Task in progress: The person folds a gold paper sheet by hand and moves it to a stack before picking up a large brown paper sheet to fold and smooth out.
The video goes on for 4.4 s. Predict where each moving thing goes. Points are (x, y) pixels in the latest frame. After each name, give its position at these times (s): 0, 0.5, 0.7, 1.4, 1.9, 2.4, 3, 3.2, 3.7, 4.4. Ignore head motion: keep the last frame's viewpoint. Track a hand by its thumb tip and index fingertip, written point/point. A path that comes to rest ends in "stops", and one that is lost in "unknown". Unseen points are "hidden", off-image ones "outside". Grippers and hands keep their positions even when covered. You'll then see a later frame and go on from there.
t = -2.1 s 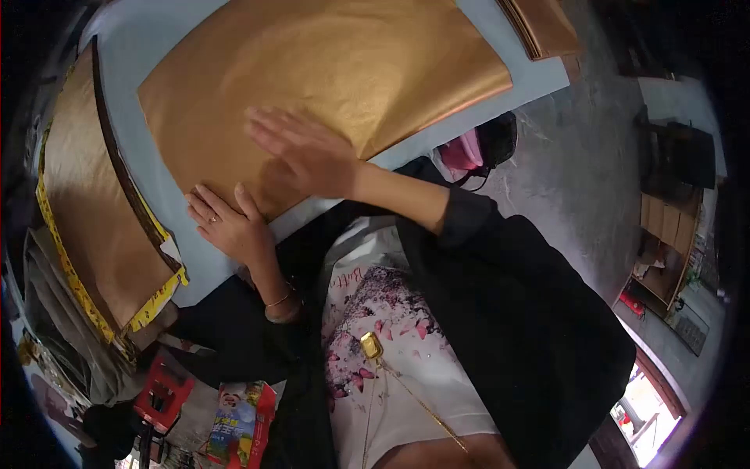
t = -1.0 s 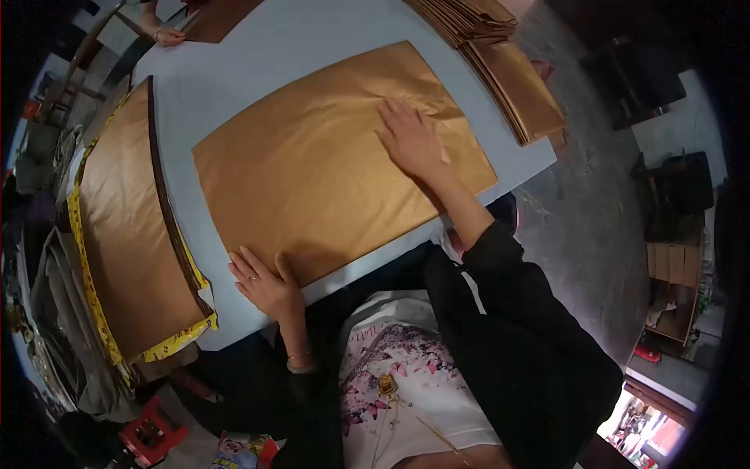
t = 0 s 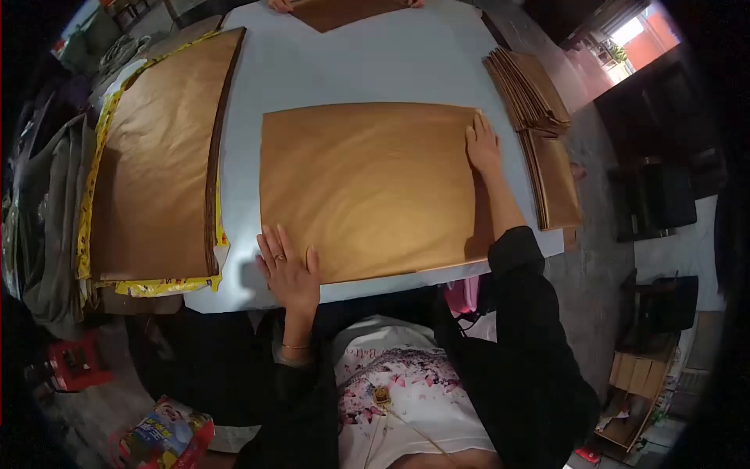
gold paper sheet: (375, 188) (370, 187) (374, 184) (376, 185) (378, 182) (390, 186) (396, 186) (393, 185) (403, 186) (387, 189)
right hand: (465, 128)/(475, 115) (360, 126)/(373, 106) (281, 138)/(291, 115) (441, 110)/(449, 100) (476, 133)/(490, 126) (495, 197)/(512, 184) (434, 185)/(447, 166) (502, 199)/(516, 189) (356, 253)/(360, 221) (466, 232)/(478, 209)

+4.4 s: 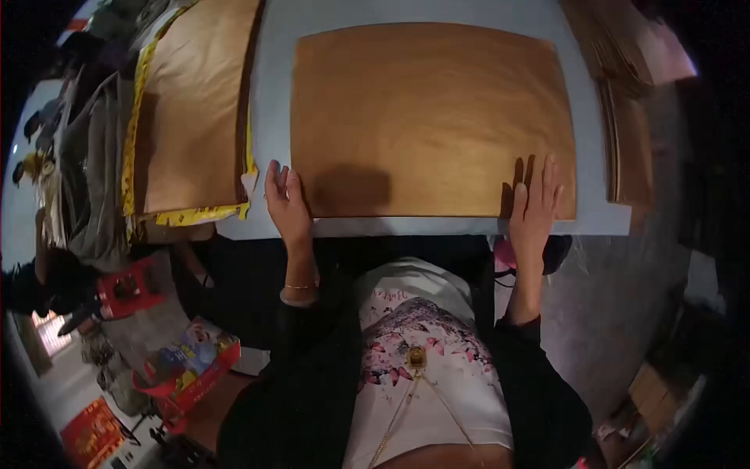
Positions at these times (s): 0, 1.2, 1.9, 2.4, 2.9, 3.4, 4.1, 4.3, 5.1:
gold paper sheet: (431, 117) (418, 138) (428, 150) (433, 130) (441, 123) (435, 120) stops
left hand: (289, 173)/(274, 162) (322, 242)/(322, 231) (307, 142)/(327, 134) (333, 129)/(320, 137) (313, 131)/(311, 132) (317, 140)/(310, 136) stops
right hand: (523, 184)/(542, 159) (446, 239)/(436, 198) (496, 238)/(478, 205) (511, 209)/(534, 185) (520, 198)/(530, 184) (525, 189)/(527, 176) (524, 182)/(525, 170) stops

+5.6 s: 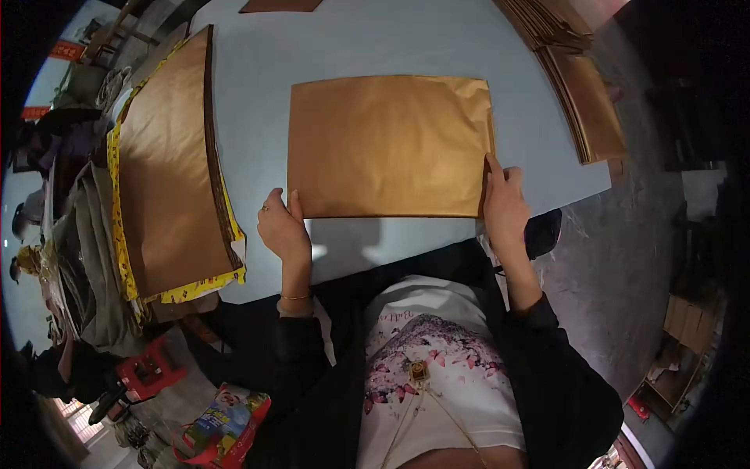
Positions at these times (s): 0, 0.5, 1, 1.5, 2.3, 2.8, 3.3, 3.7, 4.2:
left hand: (293, 194)/(278, 191) (296, 192)/(272, 191) (305, 192)/(268, 187) (474, 209)/(467, 172) (370, 204)/(322, 172) (304, 205)/(258, 192) stops
right hand: (492, 182)/(491, 158) (497, 180)/(494, 154) (497, 182)/(494, 158) (496, 183)/(493, 156) (496, 183)/(492, 156) (497, 183)/(492, 157) (494, 178)/(492, 156) (302, 245)/(299, 205) (398, 248)/(403, 207)

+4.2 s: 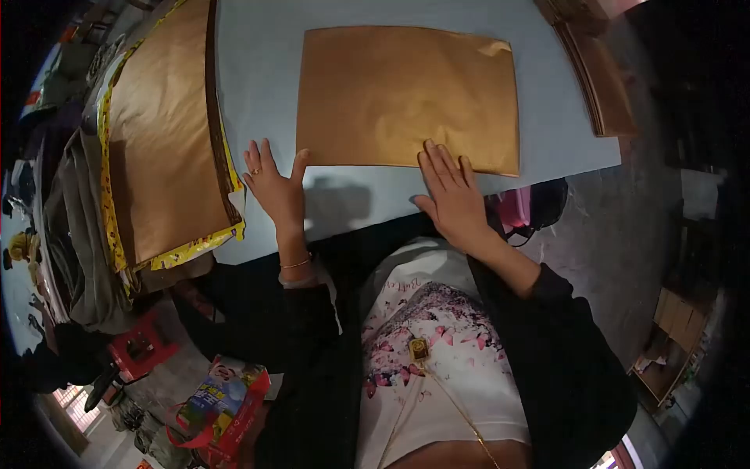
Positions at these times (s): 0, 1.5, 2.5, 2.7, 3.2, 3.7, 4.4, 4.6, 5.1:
gold paper sheet: (409, 96) (412, 96) (407, 94) (406, 93) (407, 95) outside (399, 127) stops
left hand: (306, 152)/(264, 141) (467, 194)/(490, 170) (464, 193)/(488, 168) (466, 195)/(489, 168) (466, 193)/(489, 168) (463, 194)/(463, 145) (337, 195)/(354, 157) (337, 201)/(361, 164) (338, 200)/(363, 169)
right hand: (416, 200)/(423, 155) (498, 149)/(509, 119) (533, 56)/(531, 48) (531, 97)/(524, 97) (512, 92)/(514, 97) (549, 43)/(551, 33) (439, 227)/(426, 206) (435, 240)/(414, 203) (433, 112)/(416, 81)

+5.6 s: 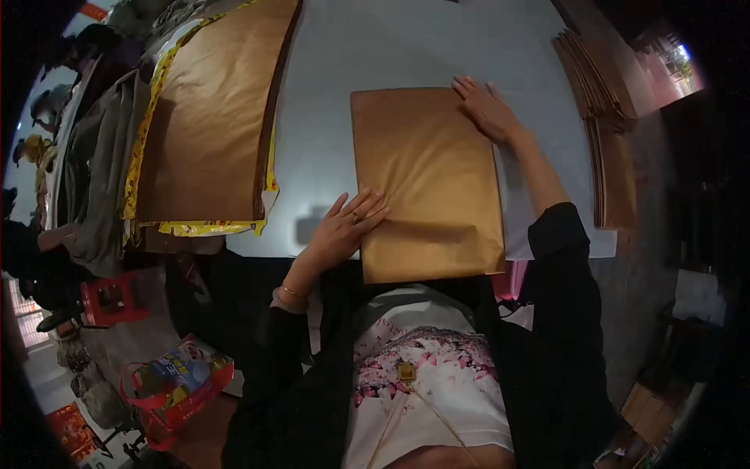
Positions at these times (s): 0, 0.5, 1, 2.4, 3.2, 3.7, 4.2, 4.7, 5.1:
gold paper sheet: (428, 182) (428, 182) (430, 196) (426, 158) stops
left hand: (359, 228)/(387, 207) (356, 228)/(385, 208) (363, 237)/(381, 212) (369, 197)/(357, 206) (368, 192)/(355, 202) stops
right hand: (463, 104)/(456, 83) (474, 181)/(468, 148) (506, 244)/(492, 209) (494, 179)/(503, 160) (491, 183)/(492, 162) stops

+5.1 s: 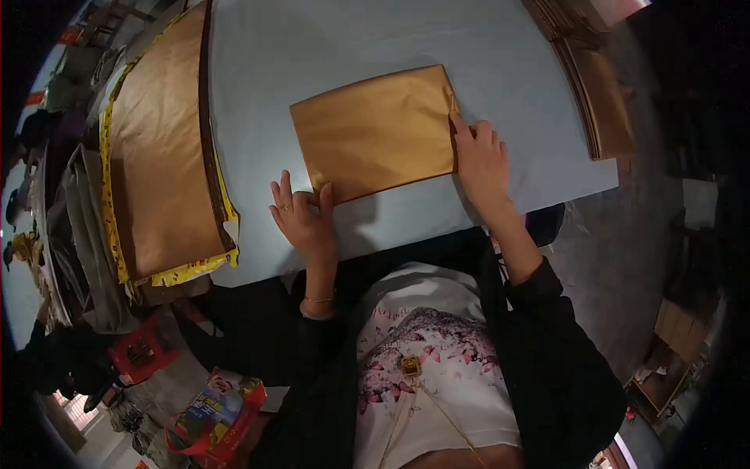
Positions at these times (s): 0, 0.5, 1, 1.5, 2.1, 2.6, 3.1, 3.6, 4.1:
gold paper sheet: (375, 132) (375, 135) (377, 134) (376, 134) (373, 137) (375, 137) (385, 140) (404, 150) (408, 150)
left hand: (327, 187)/(314, 203) (326, 189)/(313, 206) (329, 191)/(336, 160) (358, 186)/(360, 169) (365, 177)/(355, 151) (373, 179)/(357, 152) (363, 178)/(355, 153) (428, 198)/(409, 164) (438, 204)/(421, 164)
right hand: (463, 141)/(456, 114) (462, 138)/(455, 115) (463, 138)/(457, 116) (459, 140)/(455, 116) (356, 176)/(356, 132) (407, 169)/(413, 123) (447, 198)/(444, 164) (438, 235)/(435, 208) (474, 207)/(481, 175)

